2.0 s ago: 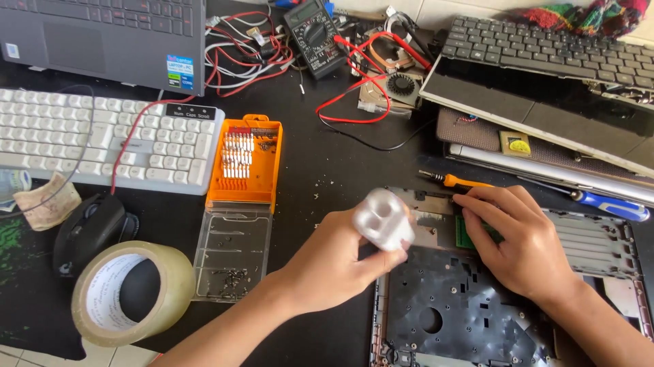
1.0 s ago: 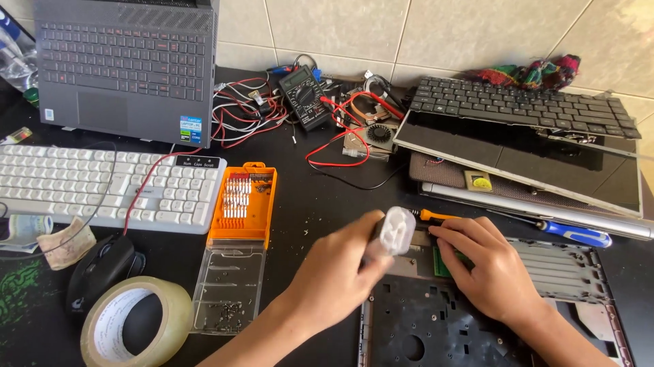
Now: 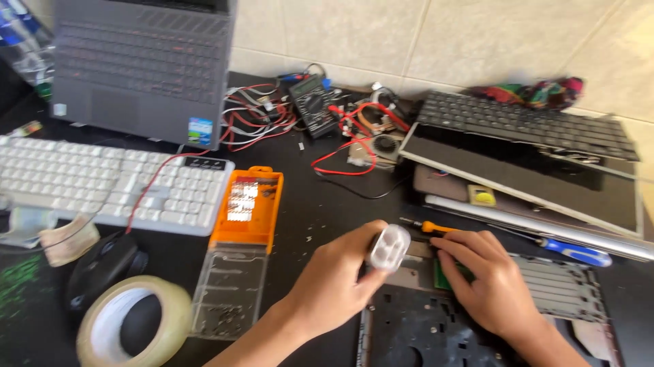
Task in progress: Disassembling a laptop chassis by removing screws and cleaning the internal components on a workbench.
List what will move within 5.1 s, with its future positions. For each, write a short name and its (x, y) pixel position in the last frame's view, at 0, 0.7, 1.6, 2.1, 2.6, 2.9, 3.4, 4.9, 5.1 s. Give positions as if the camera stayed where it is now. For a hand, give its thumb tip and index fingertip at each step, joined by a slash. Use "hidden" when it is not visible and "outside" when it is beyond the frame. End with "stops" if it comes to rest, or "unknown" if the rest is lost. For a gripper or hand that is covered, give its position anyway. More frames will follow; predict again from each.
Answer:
white cleaning brush: (386, 251) (389, 249) (321, 169) (337, 177) (316, 177) stops
multicolored patterned cloth: (531, 94) (531, 94) (518, 97) (542, 72) (530, 65) (385, 181) (365, 216) (293, 235) (291, 243)
left hand: (391, 270)/(395, 241) (400, 280)/(389, 275) (317, 192)/(312, 156) (332, 194)/(318, 164) (374, 194)/(351, 137) (379, 199)/(370, 147) (276, 245)/(273, 224) (264, 268)/(259, 243) (266, 270)/(260, 241)
right hand: (440, 255)/(432, 241) (444, 258)/(434, 241) (528, 99)/(547, 98) (584, 44)/(602, 43) (608, 27)/(588, 36) (407, 169)/(413, 135) (381, 238)/(358, 188) (298, 260)/(285, 204) (301, 268)/(276, 223)

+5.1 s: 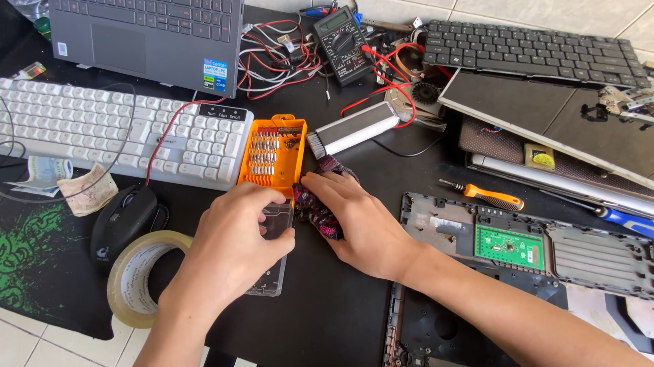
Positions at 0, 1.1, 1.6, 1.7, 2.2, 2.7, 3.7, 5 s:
multicolored patterned cloth: (319, 204) hidden (319, 226) (294, 295) (356, 227) (313, 357) (321, 325) (305, 326)
left hand: (292, 232)/(285, 200) (294, 228)/(281, 205) (242, 198)/(235, 181) (247, 197)/(243, 182) (220, 188)/(218, 177) (228, 190)/(227, 178) (233, 191)/(233, 180) (317, 284)/(333, 232)

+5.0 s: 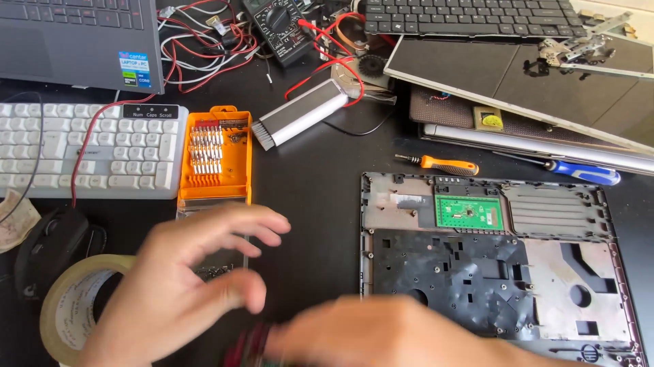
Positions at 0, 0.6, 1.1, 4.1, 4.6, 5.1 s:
multicolored patterned cloth: (255, 347) (335, 230) (333, 55) (302, 62) stops
laptop chassis with green circuit board: (493, 267) (493, 267) (493, 267) (427, 256) (424, 256) (426, 262)
left hand: (275, 290)/(285, 231) (344, 247)/(340, 175) (367, 258)/(378, 236) (359, 264)/(358, 249) (385, 285)/(382, 233) (391, 295)/(390, 233)
right hand: (314, 351)/(285, 301) (330, 278)/(328, 184) (316, 84)/(333, 26) (536, 272)/(555, 245) (449, 309)/(450, 253) (460, 295)/(443, 262)

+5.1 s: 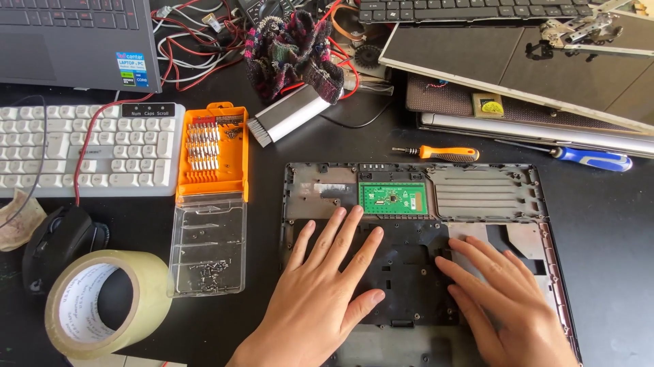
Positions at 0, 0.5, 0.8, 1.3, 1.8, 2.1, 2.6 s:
laptop chassis with green circuit board: (421, 260) (423, 271) (447, 291) (503, 278) (550, 264) (523, 309) (431, 286)
left hand: (385, 294)/(382, 231) (339, 265)/(340, 212) (302, 255)/(308, 215) (262, 242)/(282, 212) (281, 253)/(299, 223) (300, 255)/(318, 225) (266, 212)/(312, 213)
right hand: (456, 293)/(439, 259) (469, 284)/(450, 281) (494, 335)/(482, 317) outside/(608, 338) (637, 346)/(630, 331) (575, 336)/(576, 327) (429, 309)/(450, 306)

